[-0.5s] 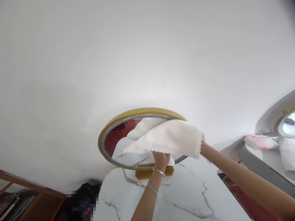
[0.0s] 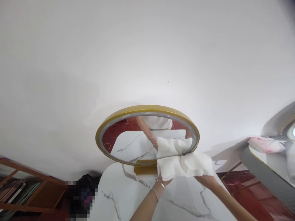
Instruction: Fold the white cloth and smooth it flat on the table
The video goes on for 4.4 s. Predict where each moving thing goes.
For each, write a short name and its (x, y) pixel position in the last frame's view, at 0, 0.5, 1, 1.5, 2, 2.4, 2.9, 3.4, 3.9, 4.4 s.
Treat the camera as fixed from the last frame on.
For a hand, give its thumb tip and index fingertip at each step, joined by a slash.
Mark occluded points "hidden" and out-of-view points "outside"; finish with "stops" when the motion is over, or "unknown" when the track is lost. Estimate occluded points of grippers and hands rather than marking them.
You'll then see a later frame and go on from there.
white cloth with scalloped edges: (183, 166) (159, 184) (153, 195) (152, 212) outside outside outside outside (184, 220) (193, 202)
right hand: (196, 165)/(197, 162) (175, 176)/(178, 168) (170, 177)/(165, 172) (152, 196)/(147, 192) outside outside outside outside (208, 211)/(206, 200) (196, 181)/(196, 170)

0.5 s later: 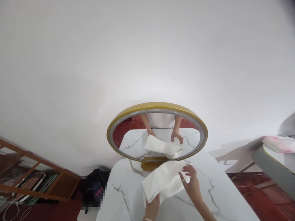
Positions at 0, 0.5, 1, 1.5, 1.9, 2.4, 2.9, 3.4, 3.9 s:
white cloth with scalloped edges: (165, 180) (160, 190) (159, 204) outside outside outside outside (191, 215) (200, 199)
right hand: (181, 173)/(185, 165) (177, 174)/(172, 169) (159, 190)/(154, 186) (177, 217)/outside (207, 220)/outside outside outside (216, 208)/(214, 197) (202, 178)/(202, 168)

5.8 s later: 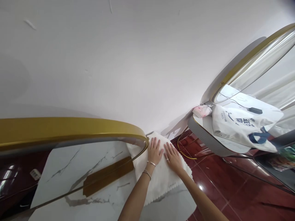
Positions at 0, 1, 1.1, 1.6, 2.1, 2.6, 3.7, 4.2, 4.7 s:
white cloth with scalloped edges: (159, 169) (167, 188) (166, 199) (163, 202) (140, 210) outside outside outside outside
left hand: (162, 150)/(161, 140) (177, 219)/(171, 194) outside/(172, 207) (154, 190)/(147, 175) (127, 193)/(120, 181) (90, 216)/(83, 203) (84, 214)/(75, 203) (61, 208)/(55, 199) outside
right hand: (166, 153)/(164, 144) (174, 179)/(174, 166) (175, 189)/(174, 176) (167, 187)/(168, 170) (145, 192)/(144, 178) (110, 205)/(104, 195) (103, 208)/(97, 197) (82, 199)/(80, 184) outside

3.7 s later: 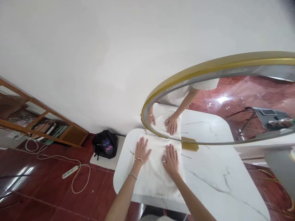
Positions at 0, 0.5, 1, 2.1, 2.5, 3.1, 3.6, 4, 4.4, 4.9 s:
white cloth with scalloped edges: (157, 167) (144, 153) (139, 178) (155, 178) (160, 174) (202, 179) (208, 187) (216, 203) (227, 215) (255, 199)
left hand: (150, 149)/(147, 139) (138, 136)/(135, 129) (128, 178)/(127, 167) (146, 172)/(147, 162) (150, 173)/(150, 162) (177, 156)/(177, 147) (187, 164)/(187, 162) (196, 176)/(199, 174) (215, 183)/(206, 183) (229, 159)/(211, 158)
right hand: (165, 155)/(167, 146) (149, 141)/(151, 131) (134, 191)/(133, 170) (151, 177)/(152, 164) (157, 177)/(156, 166) (198, 193)/(201, 180) (201, 187)/(201, 174) (204, 178)/(200, 172) (236, 191)/(255, 195) outside/(287, 191)

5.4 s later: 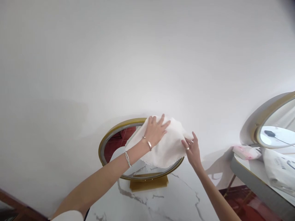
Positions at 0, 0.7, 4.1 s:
white cloth with scalloped edges: (161, 142) (141, 139) (147, 181)
left hand: (167, 130)/(170, 121) (130, 125)/(133, 120) (143, 184)/(139, 178)
right hand: (182, 140)/(191, 132) (154, 128)/(153, 120) (149, 165)/(149, 161)

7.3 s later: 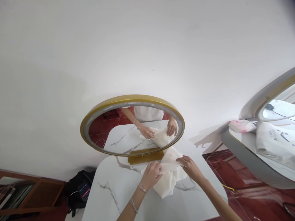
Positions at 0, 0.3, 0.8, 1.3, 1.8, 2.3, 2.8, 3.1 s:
white cloth with scalloped edges: (169, 173) (171, 177) (172, 178) (173, 183) (198, 204) (185, 186) (181, 172) (180, 168)
left hand: (160, 174)/(161, 171) (148, 171)/(149, 174) (147, 173)/(147, 176) (140, 171)/(140, 173) (152, 164)/(151, 166) (170, 163)/(167, 154) (169, 151)/(166, 146) (170, 149)/(166, 146)
right hand: (186, 165)/(175, 163) (194, 173)/(178, 166) (191, 171)/(187, 172) (212, 173)/(209, 172) (221, 157)/(222, 154) (183, 163)/(182, 155) (172, 152)/(171, 147) (173, 149)/(172, 145)

